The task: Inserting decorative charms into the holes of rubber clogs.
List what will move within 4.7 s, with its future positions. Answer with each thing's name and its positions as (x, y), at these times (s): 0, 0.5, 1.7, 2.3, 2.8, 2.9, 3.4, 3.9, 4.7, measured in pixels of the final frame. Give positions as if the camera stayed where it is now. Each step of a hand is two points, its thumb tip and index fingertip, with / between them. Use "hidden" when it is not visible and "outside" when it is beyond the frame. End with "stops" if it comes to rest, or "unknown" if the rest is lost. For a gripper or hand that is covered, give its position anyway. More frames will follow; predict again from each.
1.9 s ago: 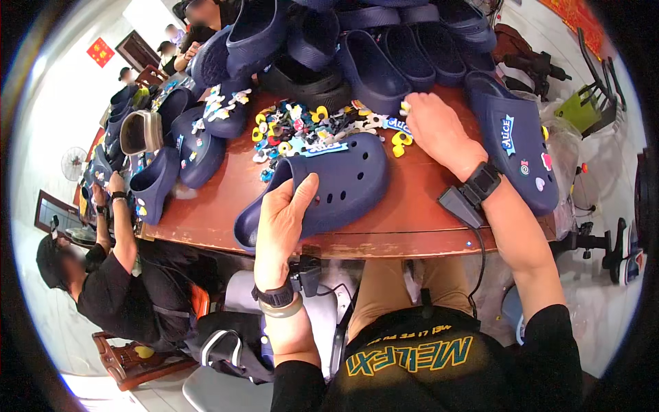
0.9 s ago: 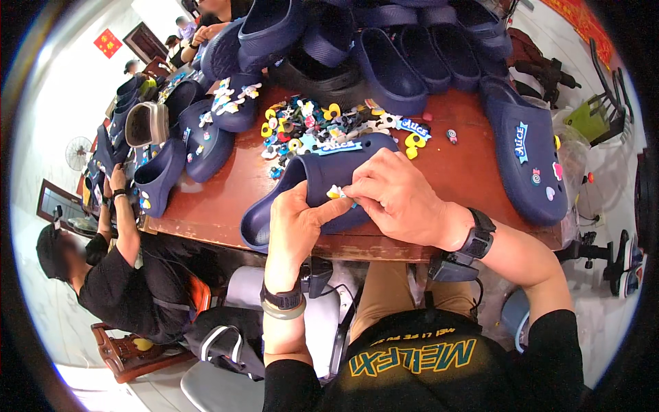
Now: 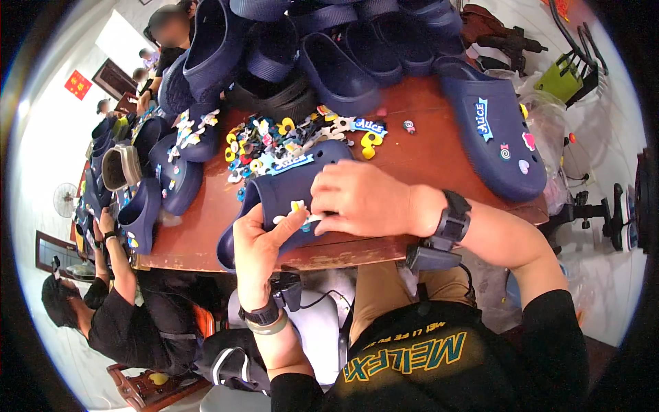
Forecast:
swirl lollipop charm: (410, 127) (410, 127) (410, 127) (385, 136) (362, 145) (348, 166) hidden hidden (342, 173)
right hand: (323, 222)/(325, 208) (369, 156)/(366, 147) (368, 217)/(341, 189) (386, 128)/(382, 119) (360, 151)/(354, 147) (346, 166)/(341, 165) (337, 172)/(340, 161) (339, 172)/(343, 160) (372, 120)/(373, 116)

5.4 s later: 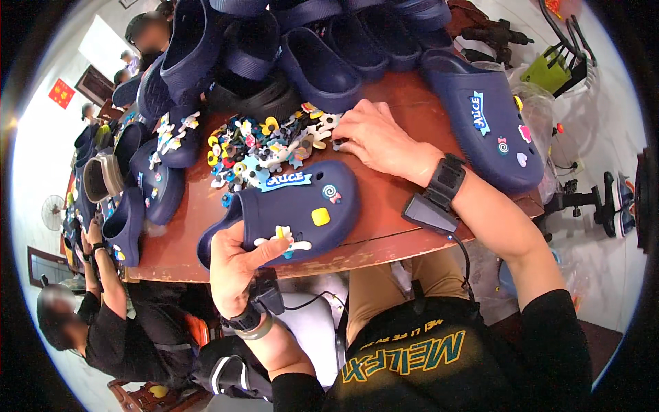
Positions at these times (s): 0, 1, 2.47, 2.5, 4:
navy clog with Alice banner: (286, 211) (280, 217) (284, 210) (280, 212) (417, 40)
white long-eared character charm: (283, 242) (282, 243) (287, 236) (284, 237) (434, 38)
yellow square charm: (320, 216) (320, 217) (323, 211) (321, 211) (449, 26)
left hand: (287, 244)/(283, 229) (288, 242)/(286, 229) (290, 235)/(287, 224) (290, 232)/(287, 221) (390, 55)/(388, 26)
right hand: (343, 150)/(335, 140) (317, 173)/(326, 171) (345, 171)/(323, 170) (347, 169)/(321, 165) (308, 186)/(309, 190)

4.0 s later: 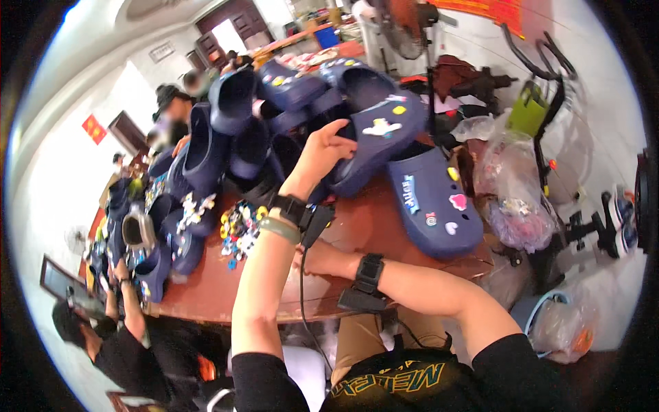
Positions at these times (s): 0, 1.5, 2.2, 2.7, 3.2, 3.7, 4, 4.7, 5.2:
navy clog with Alice banner: (376, 129) (385, 143) stops
navy rubber clog: hidden (266, 358) (263, 294) (267, 285) (271, 279) (265, 280) (268, 275) (267, 279) (274, 274)
pink planet charm: hidden hidden (286, 268) (285, 262) (290, 255) hidden hidden hidden (299, 244)
swirl lollipop charm: hidden hidden (303, 268) (303, 260) (307, 253) hidden hidden hidden (314, 241)
yellow square charm: hidden hidden (307, 284) (306, 277) (312, 270) hidden hidden hidden (320, 257)
pink flip-flops charm: hidden (270, 358) (297, 301) (296, 295) (302, 288) (314, 281) (317, 276) stops
green wedge charm: hidden hidden (281, 311) (280, 306) (285, 300) (301, 291) (303, 287) (300, 288) (298, 288)
lavender heart charm: hidden hidden hidden (258, 306) (263, 301) (282, 291) (284, 288) (281, 288) (277, 289)
left hand: (348, 150)/(349, 123) (248, 371)/(253, 370) (252, 277)/(246, 294) (246, 279)/(243, 302) (249, 274)/(249, 292) (274, 266)/(267, 288) (276, 262)/(268, 286) (272, 265)/(266, 286) (267, 264)/(262, 287)
right hand: (290, 256)/(292, 259) (305, 253)/(305, 258) (321, 219)/(309, 205) (320, 220)/(317, 206) (308, 218)/(305, 208) (281, 250)/(283, 241) (283, 248)/(289, 237) (277, 243)/(286, 236) (295, 203)/(301, 219)

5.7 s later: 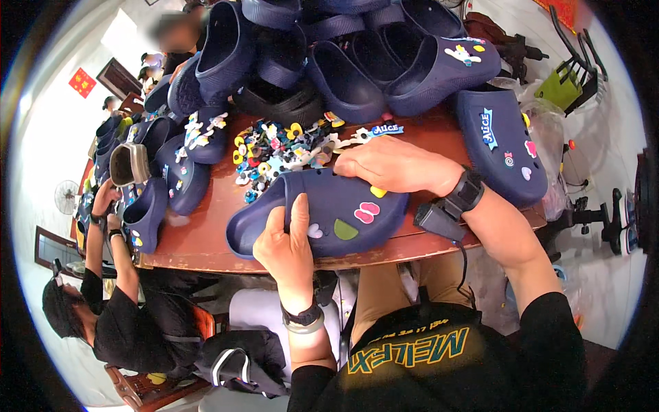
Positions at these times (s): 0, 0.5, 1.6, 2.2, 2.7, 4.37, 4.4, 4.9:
navy rubber clog: (319, 212) (325, 212) (308, 215) (301, 213) (301, 212) (297, 213) stops
pink planet charm: (349, 150) (345, 134) hidden hidden hidden hidden hidden hidden
yellow square charm: (378, 191) (380, 193) (361, 188) (346, 180) (345, 184) hidden hidden hidden
pink flip-flops charm: (367, 212) (366, 217) (351, 212) (336, 210) (335, 211) (338, 206) (338, 206) hidden
green wedge charm: (345, 230) (345, 233) (331, 231) (316, 228) stops
lavender heart charm: (315, 231) (315, 234) (301, 233) (287, 232) (288, 233) (291, 231) stops
left hand: (300, 196)/(294, 222) (299, 196)/(294, 226) (281, 200)/(279, 232) (269, 198)/(267, 218) (266, 200)/(267, 227) (267, 201)/(270, 224) (268, 201)/(270, 224) (274, 200)/(274, 224)
right hand: (341, 170)/(345, 171) (341, 135)/(343, 153) (355, 209)/(328, 165) (337, 192)/(324, 163) (326, 202)/(321, 162) (339, 197)/(329, 168) (337, 208)/(324, 178) (310, 211)/(327, 205)

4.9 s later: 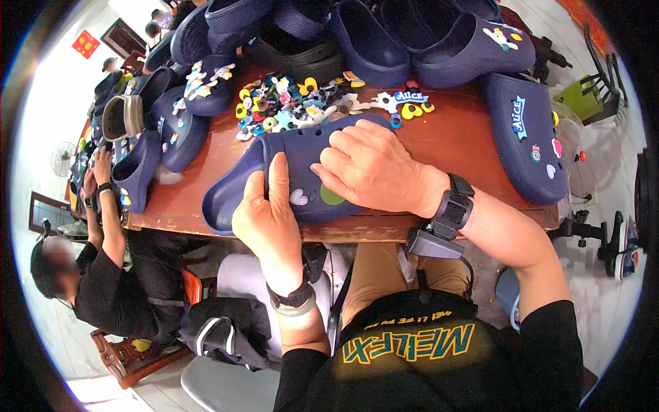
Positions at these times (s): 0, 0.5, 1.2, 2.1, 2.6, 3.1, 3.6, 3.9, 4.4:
navy rubber clog: (303, 173) (302, 173) (304, 168) (303, 157) (303, 159) (303, 156) (308, 163) (330, 186) (329, 187)
green wedge charm: (331, 196) (331, 194) (333, 185) hidden hidden (409, 114) (409, 114) hidden hidden
lavender heart charm: (299, 197) (297, 197) (304, 193) (308, 179) (308, 178) hidden hidden hidden hidden
left hand: (280, 158)/(276, 186) (275, 159)/(273, 188) (298, 169)/(302, 163) (296, 159)/(299, 156) (293, 162)/(284, 193) (285, 164)/(290, 189) (283, 164)/(289, 191) (304, 186)/(283, 225) (307, 190)/(291, 228)
right hand: (320, 175)/(341, 169) (325, 168)/(354, 160) (334, 200)/(316, 141) (320, 201)/(337, 185) (343, 155)/(354, 132) (297, 191)/(310, 169) (328, 163)/(320, 152) (386, 80)/(390, 74) (382, 111)/(385, 102)

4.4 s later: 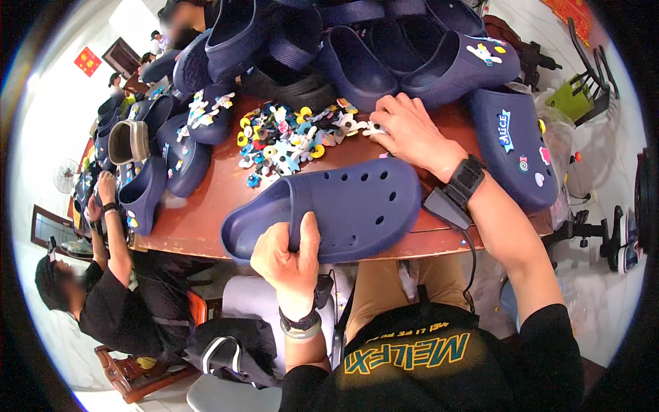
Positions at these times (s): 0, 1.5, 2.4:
white long-eared character charm: (373, 129) (348, 167) (344, 175)
right hand: (374, 136)/(376, 126) (363, 177)/(344, 168) (373, 168)/(348, 164)

